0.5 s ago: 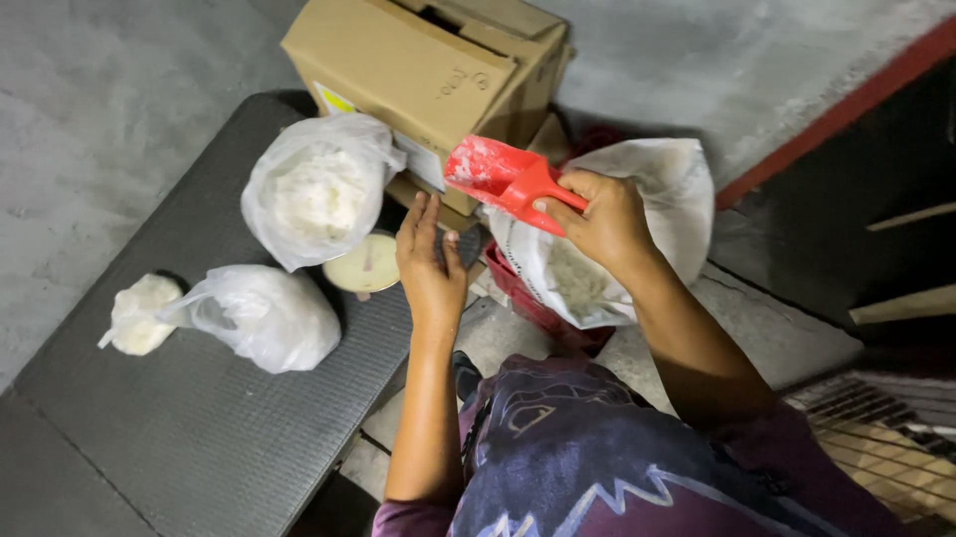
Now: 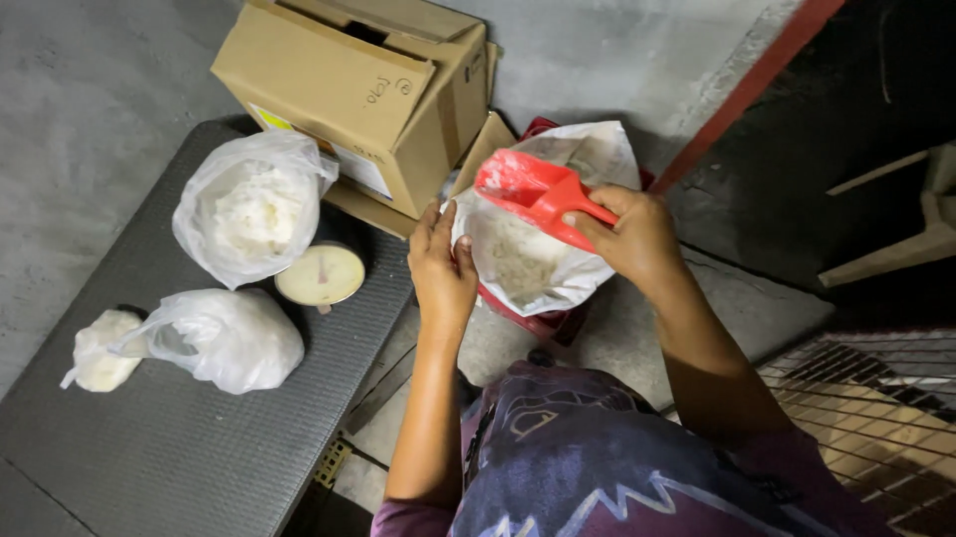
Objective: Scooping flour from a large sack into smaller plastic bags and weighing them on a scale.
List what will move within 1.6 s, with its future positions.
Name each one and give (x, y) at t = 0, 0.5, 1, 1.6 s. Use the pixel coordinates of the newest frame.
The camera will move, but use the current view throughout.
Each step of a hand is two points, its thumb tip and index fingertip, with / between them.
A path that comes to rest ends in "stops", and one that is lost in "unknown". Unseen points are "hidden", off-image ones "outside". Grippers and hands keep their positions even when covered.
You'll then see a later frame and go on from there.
red plastic scoop: (538, 195) (558, 230) (538, 236) (532, 278)
left hand: (462, 237)/(450, 204) (523, 274)/(514, 236) (526, 277)/(517, 238) (341, 300)/(309, 276)
right hand: (567, 217)/(586, 197) (571, 243)/(582, 223) (547, 245)/(554, 228) (427, 255)/(421, 216)

